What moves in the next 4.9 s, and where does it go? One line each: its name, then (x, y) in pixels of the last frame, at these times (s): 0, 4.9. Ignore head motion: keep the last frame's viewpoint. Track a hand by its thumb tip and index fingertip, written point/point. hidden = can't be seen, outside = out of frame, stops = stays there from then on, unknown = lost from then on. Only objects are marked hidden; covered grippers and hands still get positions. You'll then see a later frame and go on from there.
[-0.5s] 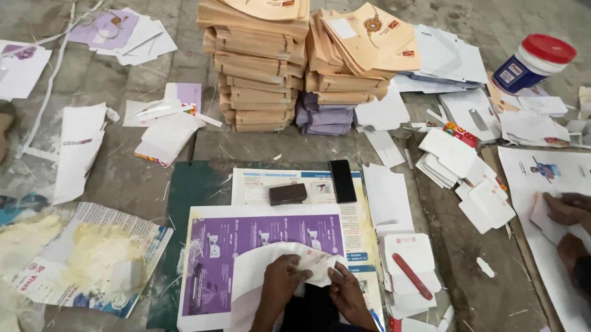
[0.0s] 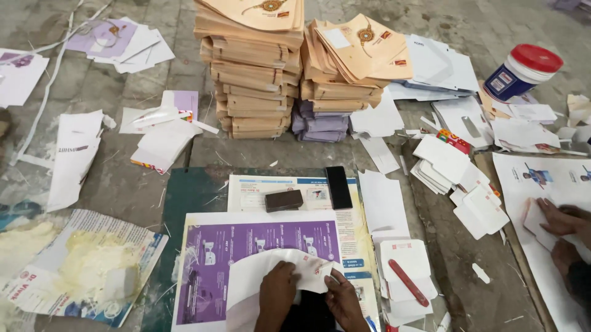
stack of white envelope blanks with colorful flaps: (277, 277) (256, 273)
right hand: (326, 277)/(326, 267) (241, 315)/(227, 292)

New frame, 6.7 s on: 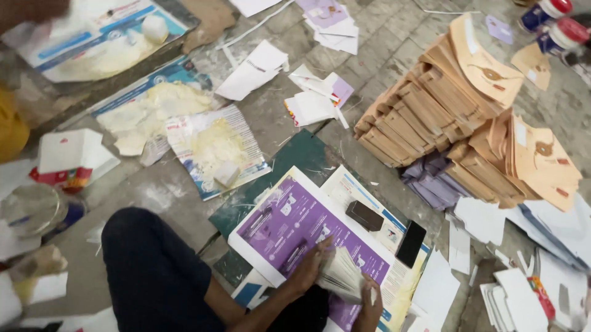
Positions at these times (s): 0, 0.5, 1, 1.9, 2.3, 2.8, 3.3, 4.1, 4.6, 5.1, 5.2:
stack of white envelope blanks with colorful flaps: (342, 274) (342, 271) (332, 282) (329, 274) (335, 272) (352, 273) (332, 273) (342, 295) (319, 268) (336, 258) (331, 258)
left hand: (323, 248)/(337, 241) (326, 238)/(339, 230) (326, 233)/(340, 239) (314, 243)/(324, 254) (322, 241)/(332, 253) (345, 247)/(352, 252) (323, 236)/(323, 254) (318, 300)/(311, 300) (313, 273)/(304, 260) (310, 250)/(304, 248) (301, 243)/(296, 239)
right hand: (372, 284)/(368, 278) (365, 268)/(363, 267) (363, 269)/(360, 274) (356, 272)/(354, 272) (353, 271)/(353, 272) (345, 278)/(353, 266) (340, 264)/(339, 264) unknown

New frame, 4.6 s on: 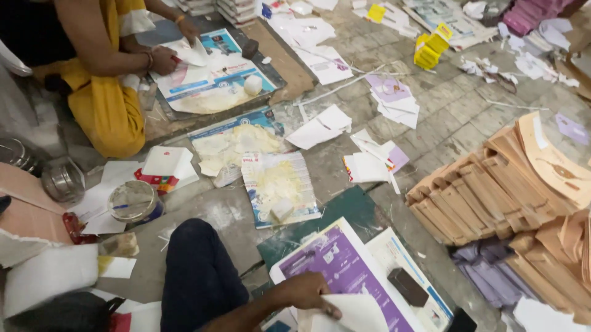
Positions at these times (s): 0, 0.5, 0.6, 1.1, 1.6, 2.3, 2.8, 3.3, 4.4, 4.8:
stack of white envelope blanks with colorful flaps: (349, 314) (369, 309) (363, 308) (357, 316) (379, 327) outside (377, 328) outside outside (182, 166)
left hand: (343, 319)/(335, 303) (344, 293)/(338, 290) (336, 284)/(331, 279) (321, 287)/(333, 274) outside/(372, 298) outside/(379, 297) (369, 331)/(381, 297) outside/(372, 320) (306, 324)/(313, 300) (192, 173)/(192, 161)

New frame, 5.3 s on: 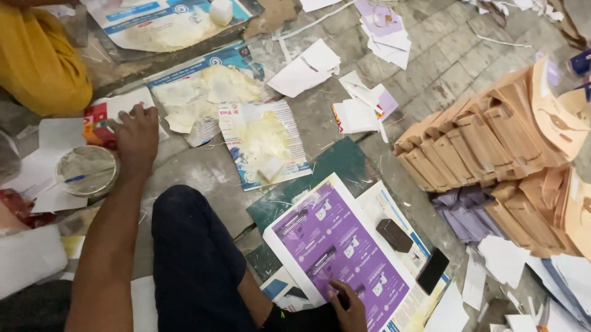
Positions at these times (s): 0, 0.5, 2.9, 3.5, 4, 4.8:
stack of white envelope blanks with colorful flaps: (120, 115) (107, 126) hidden hidden hidden hidden
left hand: (149, 123)/(146, 119) (150, 143)/(141, 126) (350, 300)/(350, 296) (361, 265)/(368, 266) (399, 298)/(397, 295) (402, 305)/(398, 292)
right hand: (329, 295)/(331, 284) (324, 291)/(328, 282) (327, 282)/(331, 274) outside outside outside

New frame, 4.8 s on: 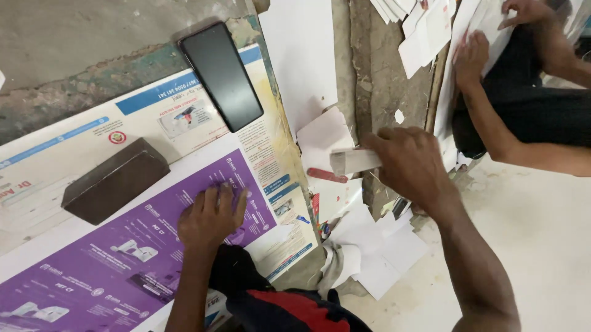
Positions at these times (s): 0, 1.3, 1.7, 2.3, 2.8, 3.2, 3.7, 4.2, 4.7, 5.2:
stack of white envelope blanks with red print: (356, 160) (178, 272) (191, 300) (190, 316) (172, 292) (186, 311) (168, 282) (186, 241) (155, 316) (185, 261)
left hand: (244, 187)/(224, 188) (175, 292)/(139, 291) (193, 295)/(164, 302) (174, 301)/(143, 312) (144, 313)/(136, 310) (213, 315)/(201, 314) (121, 257)/(126, 255) (191, 246)/(189, 243) (135, 325)/(103, 305) (129, 275)/(144, 260)
right hand: (378, 165)/(368, 149) (201, 265)/(188, 265) (215, 302)/(210, 296) outside/(201, 327) (177, 277)/(175, 253) (202, 283)/(173, 300) (170, 300)/(138, 301) (189, 250)/(180, 212) (167, 314)/(121, 290) (170, 300)/(155, 279)

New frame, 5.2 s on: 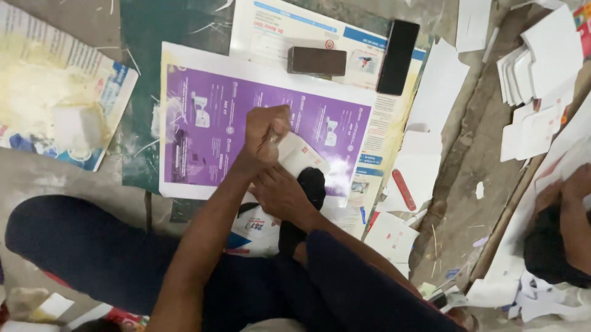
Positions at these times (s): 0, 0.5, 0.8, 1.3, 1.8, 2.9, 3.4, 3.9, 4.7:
stack of white envelope blanks with red print: (295, 161) (289, 163) (305, 178) (294, 168) (288, 171) (274, 174) (286, 157) (264, 142) (273, 146)
dark brown rectangular block: (317, 61) (327, 62) (301, 143) (264, 128) (278, 123) (311, 76) stops
left hand: (288, 119)/(287, 129) (349, 71)/(327, 56) (318, 149)/(304, 120) (286, 126)/(257, 109) (305, 132)/(282, 117) (275, 175)/(261, 171) (266, 169)/(261, 166) (252, 144)/(223, 131) (243, 152)/(235, 164)
right hand: (251, 194)/(253, 172) (256, 189)/(252, 164) (262, 198)/(257, 184) (271, 196)/(283, 161) (274, 195)/(282, 167) (266, 183)/(306, 132) (274, 171)/(315, 128) (251, 162)/(253, 128) (261, 170)/(268, 144)

